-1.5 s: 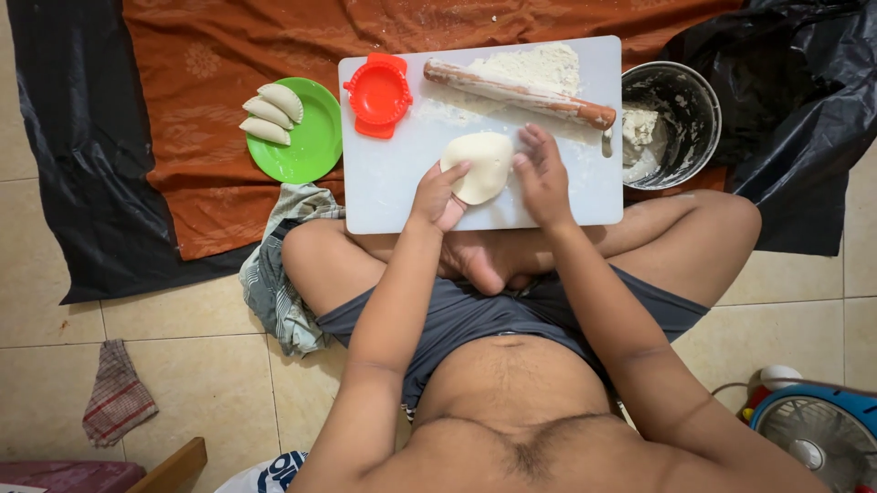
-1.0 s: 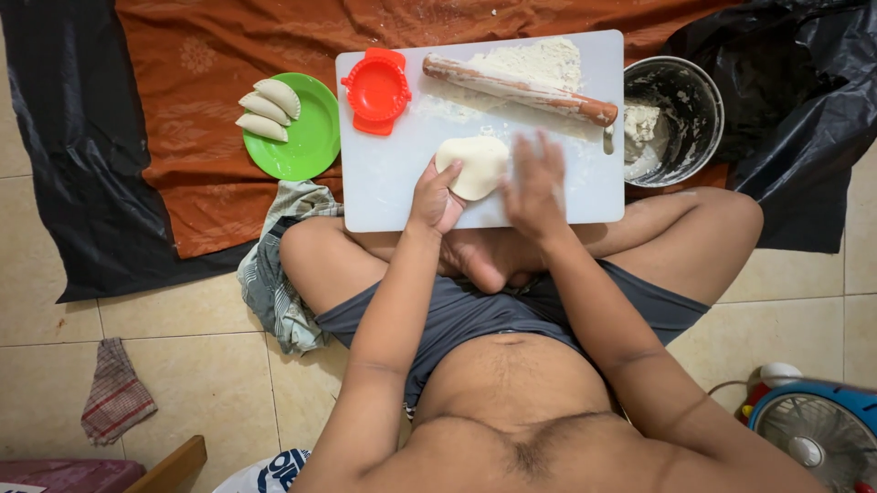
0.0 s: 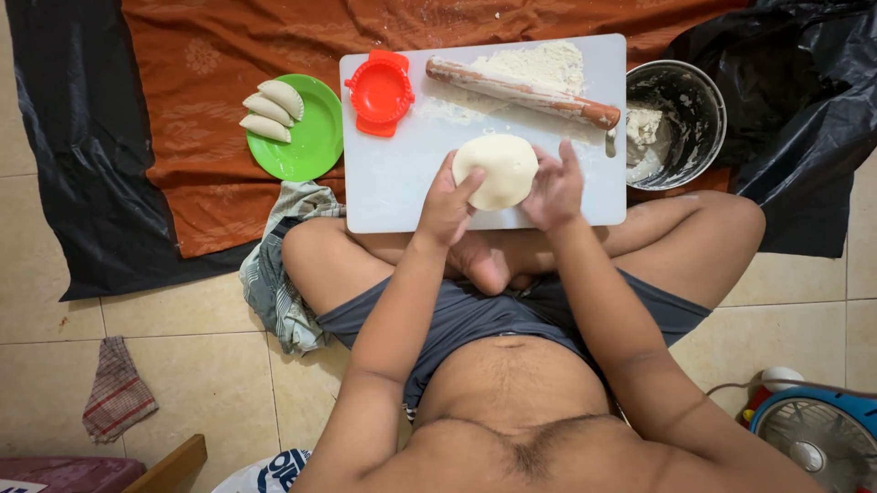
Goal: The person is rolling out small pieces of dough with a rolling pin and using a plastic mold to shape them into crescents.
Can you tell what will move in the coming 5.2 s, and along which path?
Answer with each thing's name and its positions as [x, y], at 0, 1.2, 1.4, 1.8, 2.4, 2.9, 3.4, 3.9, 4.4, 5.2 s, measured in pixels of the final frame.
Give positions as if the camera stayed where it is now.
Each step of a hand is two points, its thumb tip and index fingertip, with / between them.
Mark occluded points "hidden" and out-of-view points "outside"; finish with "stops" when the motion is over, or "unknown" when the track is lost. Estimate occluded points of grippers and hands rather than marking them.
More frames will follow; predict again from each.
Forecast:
red plastic dumpling mold: [380, 92] [479, 154] stops
dough wrapper for dumpling: [495, 171] [543, 178] [505, 166] [479, 155] [475, 154] [479, 154] [481, 151] [490, 150] [490, 151] [482, 153]
left hand: [478, 173]/[472, 150] [502, 198]/[485, 177] [480, 175]/[471, 165] [450, 160]/[445, 148] [446, 162]/[432, 151] [451, 167]/[438, 155] [457, 161]/[445, 153] [459, 161]/[455, 155] [460, 163]/[457, 158] [454, 159]/[449, 161]
right hand: [571, 145]/[517, 139] [587, 162]/[575, 138] [534, 157]/[535, 128] [502, 154]/[509, 136] [506, 152]/[516, 138] [501, 156]/[524, 131] [511, 147]/[525, 133] [514, 148]/[530, 135] [518, 149]/[533, 136] [509, 152]/[525, 135]

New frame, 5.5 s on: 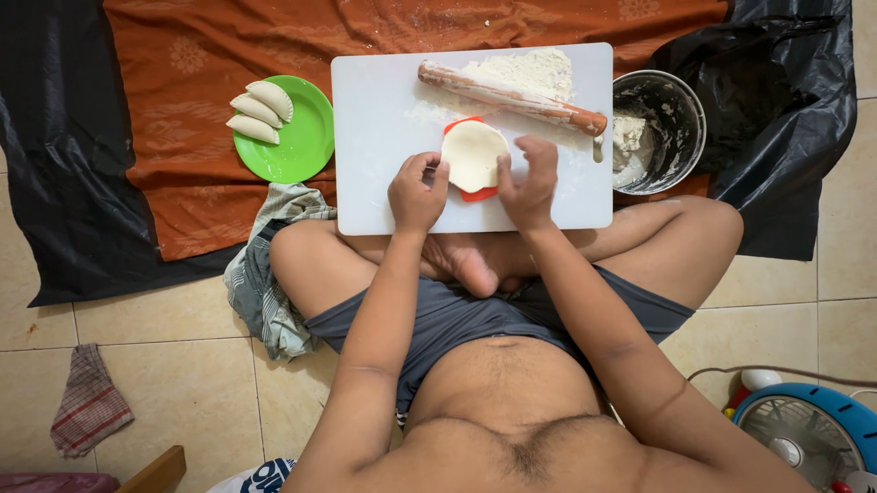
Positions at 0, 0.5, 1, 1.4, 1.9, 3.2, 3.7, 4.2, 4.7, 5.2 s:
left hand: [445, 163]/[441, 163] [443, 166]/[442, 163] [445, 165]/[443, 162] [430, 162]/[422, 149] [457, 170]/[446, 160] [463, 164]/[455, 157] [463, 164]/[446, 147] [477, 155]/[466, 133] [473, 148]/[466, 136] [470, 136]/[455, 133]
right hand: [501, 153]/[515, 140] [456, 187]/[466, 155] [452, 191]/[459, 147] [479, 187]/[463, 179] [468, 203]/[479, 164] [476, 149]/[492, 114] [478, 148]/[498, 129] [487, 143]/[499, 128] [488, 146]/[496, 133] [495, 150]/[510, 112]

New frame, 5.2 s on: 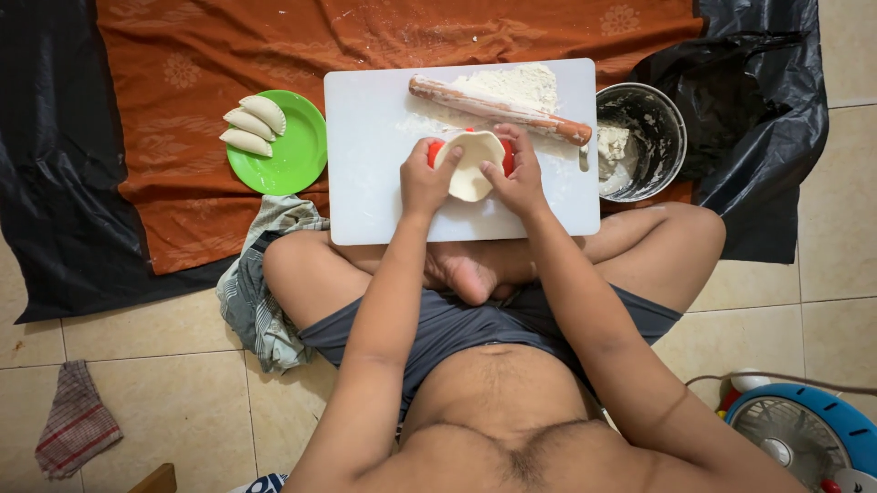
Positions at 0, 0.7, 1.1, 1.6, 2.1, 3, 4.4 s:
dough wrapper for dumpling: [470, 164] [477, 147] [478, 151] [471, 157] [481, 157] [472, 170] [472, 177]
left hand: [460, 149]/[446, 146] [464, 158]/[435, 130] [448, 154]/[441, 136] [432, 149]/[438, 153] [432, 149]/[437, 153] [440, 153]/[444, 156] [466, 157]/[455, 147]
right hand: [485, 162]/[500, 125] [484, 168]/[514, 116] [491, 161]/[509, 125] [491, 145]/[499, 148] [493, 146]/[515, 126] [473, 145]/[472, 134] [478, 159]/[488, 147]

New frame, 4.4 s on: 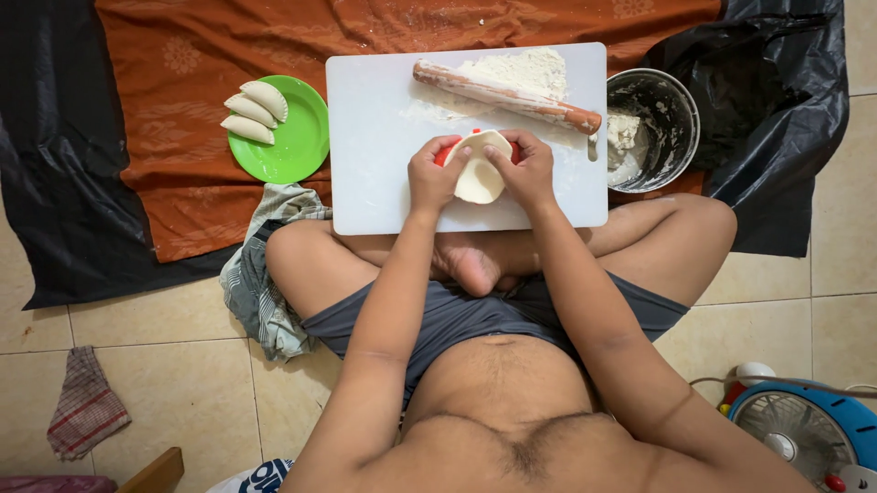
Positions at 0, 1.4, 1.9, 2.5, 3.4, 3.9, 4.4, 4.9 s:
red plastic dumpling mold: [478, 159] [483, 150] [483, 147] [484, 148] [486, 153] [485, 149] stops
dough wrapper for dumpling: [478, 167] [483, 152] [483, 150] [486, 151] [488, 150] [486, 149] [490, 140] [500, 144]
left hand: [472, 147]/[461, 136] [467, 147]/[448, 131] [472, 152]/[446, 121] [479, 165]/[448, 120] [470, 155]/[452, 126] [470, 148]/[451, 125] [438, 145]/[442, 120] [478, 161]/[465, 124]
right hand: [485, 149]/[495, 136] [494, 155]/[507, 106] [495, 160]/[510, 105] [500, 156]/[508, 110] [521, 135]/[510, 113] [505, 155]/[504, 125] [521, 141]/[521, 114] [509, 149]/[514, 114]

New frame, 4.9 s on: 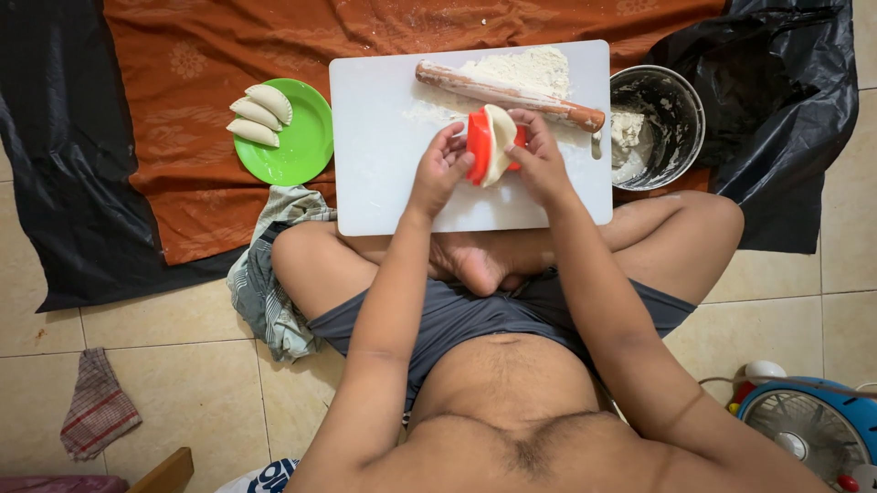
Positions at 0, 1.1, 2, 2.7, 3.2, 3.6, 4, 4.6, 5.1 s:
red plastic dumpling mold: [491, 145] [479, 166] [482, 162] [484, 163] [443, 142] [431, 140] [430, 140] [451, 146] [466, 137]
dough wrapper for dumpling: [499, 142] [477, 160] [471, 161] [471, 166] hidden hidden hidden hidden hidden
left hand: [477, 159]/[464, 123] [490, 178]/[474, 146] [493, 177]/[475, 145] [492, 187]/[475, 147] [459, 156]/[432, 132] [438, 145]/[418, 126] [434, 143]/[415, 127] [445, 152]/[436, 125] [477, 161]/[444, 127]
right hand: [509, 148]/[513, 112] [518, 114]/[493, 147] [522, 112]/[498, 142] [484, 144]/[485, 117] [495, 131]/[500, 118] [456, 171]/[457, 136] [456, 171]/[456, 150] [486, 150]/[478, 141] [469, 162]/[479, 163]

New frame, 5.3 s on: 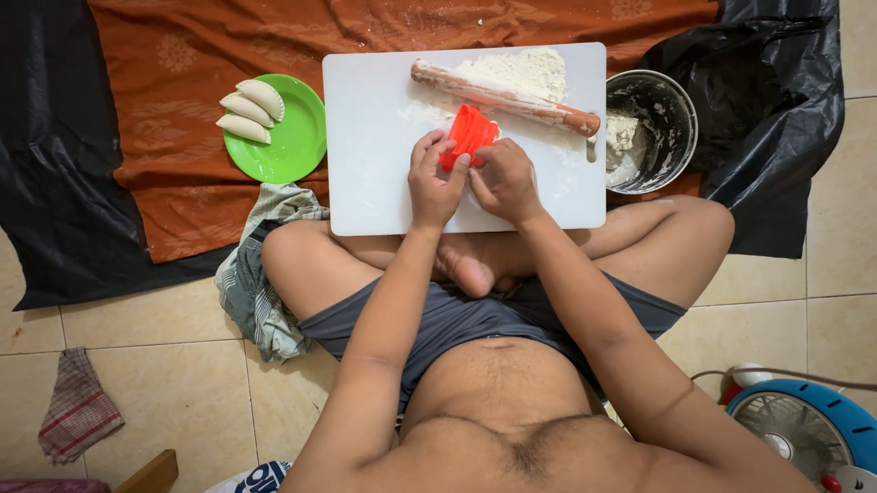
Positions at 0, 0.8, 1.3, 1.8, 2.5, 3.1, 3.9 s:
dough wrapper for dumpling: hidden [447, 143] [439, 142] [443, 128] [402, 141] [260, 123] [252, 89]
left hand: [469, 155]/[456, 144] [431, 152]/[425, 157] [418, 155]/[420, 149] [466, 140]/[429, 126] [410, 133]/[395, 127] [264, 114]/[250, 112] [274, 108]/[264, 103]
right hand: [469, 166]/[474, 160] [475, 160]/[481, 157] [484, 146]/[488, 149] [484, 149]/[485, 152] [485, 150]/[485, 153] [485, 152]/[486, 148] [472, 141]/[477, 144]

